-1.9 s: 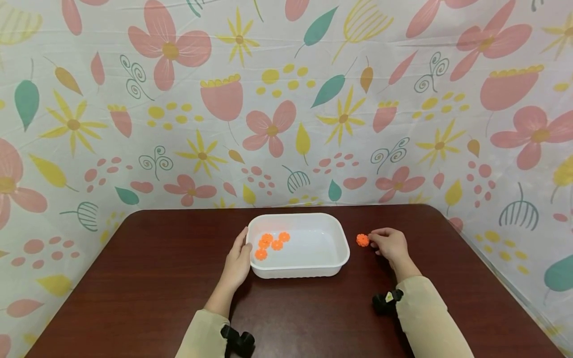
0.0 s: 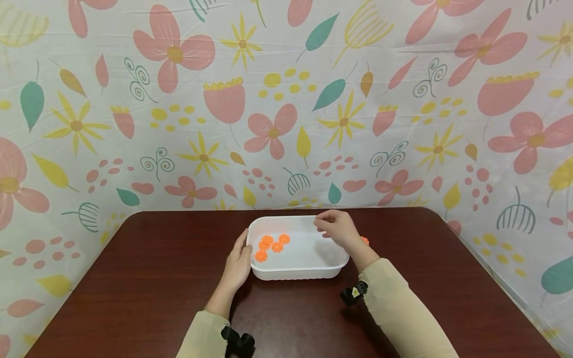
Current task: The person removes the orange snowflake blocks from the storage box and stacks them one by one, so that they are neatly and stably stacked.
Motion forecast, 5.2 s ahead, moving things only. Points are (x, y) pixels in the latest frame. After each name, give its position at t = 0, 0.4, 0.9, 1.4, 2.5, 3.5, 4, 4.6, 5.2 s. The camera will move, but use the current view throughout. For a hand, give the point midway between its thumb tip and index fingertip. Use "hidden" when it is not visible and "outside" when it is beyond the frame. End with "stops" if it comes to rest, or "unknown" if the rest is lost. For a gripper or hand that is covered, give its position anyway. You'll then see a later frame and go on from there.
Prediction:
orange snowflake block: (285, 239) (285, 239) (285, 239) (285, 239) (284, 243) (286, 240) (295, 230) (303, 226) (316, 222)
right hand: (325, 220) (311, 222) (296, 224) (291, 226) (293, 243) (297, 238) (306, 229) (315, 224) (328, 220)

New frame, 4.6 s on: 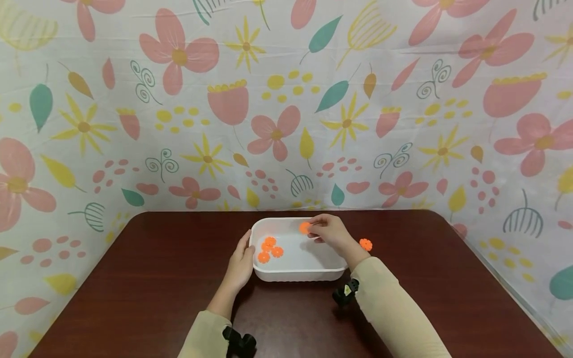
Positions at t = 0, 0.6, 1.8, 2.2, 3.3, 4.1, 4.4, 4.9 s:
orange snowflake block: (305, 228) (318, 224) (363, 233) (365, 240) stops
right hand: (317, 225) (331, 221) (376, 229) (380, 236) (366, 223) (322, 222) (305, 225) (288, 235)

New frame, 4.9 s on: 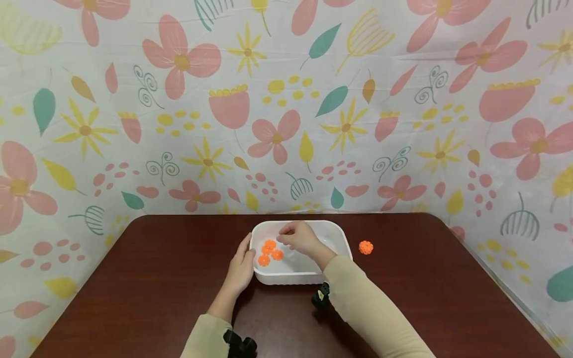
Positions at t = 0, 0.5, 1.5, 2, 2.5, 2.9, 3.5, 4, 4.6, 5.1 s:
orange snowflake block: (278, 255) (278, 255) (278, 254) (279, 252) (282, 243) (295, 237) (308, 230) (327, 226) (351, 228) (365, 235)
right hand: (288, 237) (287, 247) (288, 256) (290, 251) (293, 241) (305, 235) (321, 228) (339, 224) (365, 227) (378, 232)

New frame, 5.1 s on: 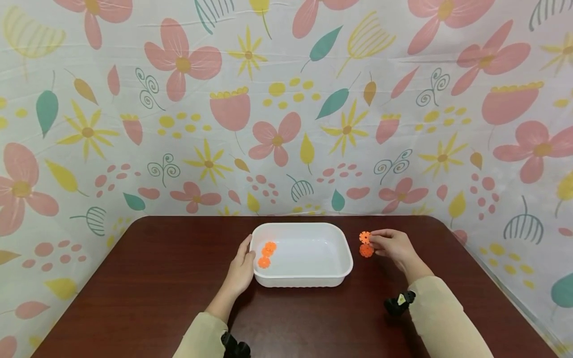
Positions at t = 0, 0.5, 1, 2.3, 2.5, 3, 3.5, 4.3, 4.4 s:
right hand: (379, 234) (385, 240) (384, 243) (383, 237) (380, 231) (365, 224) (353, 221) (336, 223) (334, 223)

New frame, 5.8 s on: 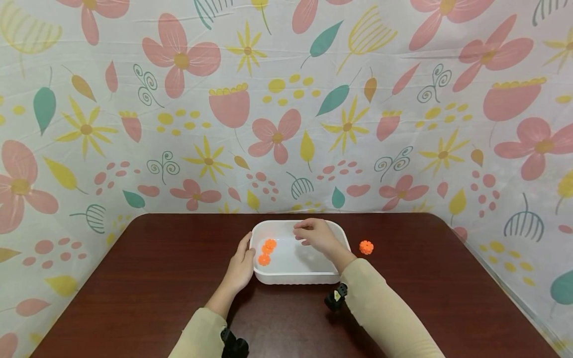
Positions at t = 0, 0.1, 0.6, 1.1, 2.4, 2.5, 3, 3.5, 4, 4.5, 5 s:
orange snowflake block: (264, 260) (264, 260) (264, 260) (264, 260) (261, 264) (262, 263) (263, 265) (266, 263) (269, 260) (271, 257) (276, 248)
right hand: (303, 229) (301, 230) (289, 236) (281, 246) (272, 263) (272, 264) (274, 266) (276, 265) (278, 261) (282, 253) (288, 245)

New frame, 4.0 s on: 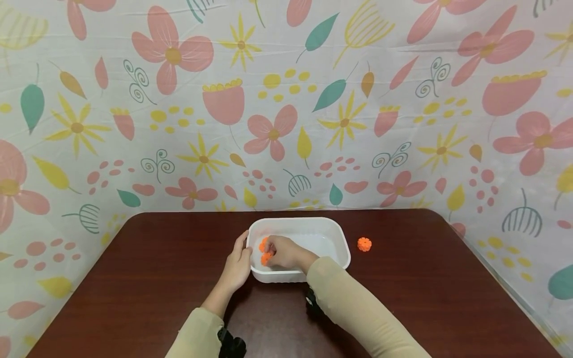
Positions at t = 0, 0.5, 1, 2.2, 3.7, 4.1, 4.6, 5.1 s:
orange snowflake block: (266, 259) (268, 255) (273, 246) (296, 235) (328, 223) (340, 221) (359, 226) (366, 235)
right hand: (276, 259) (279, 252) (285, 243) (307, 232) (341, 219) (353, 219) (373, 225) (380, 231)

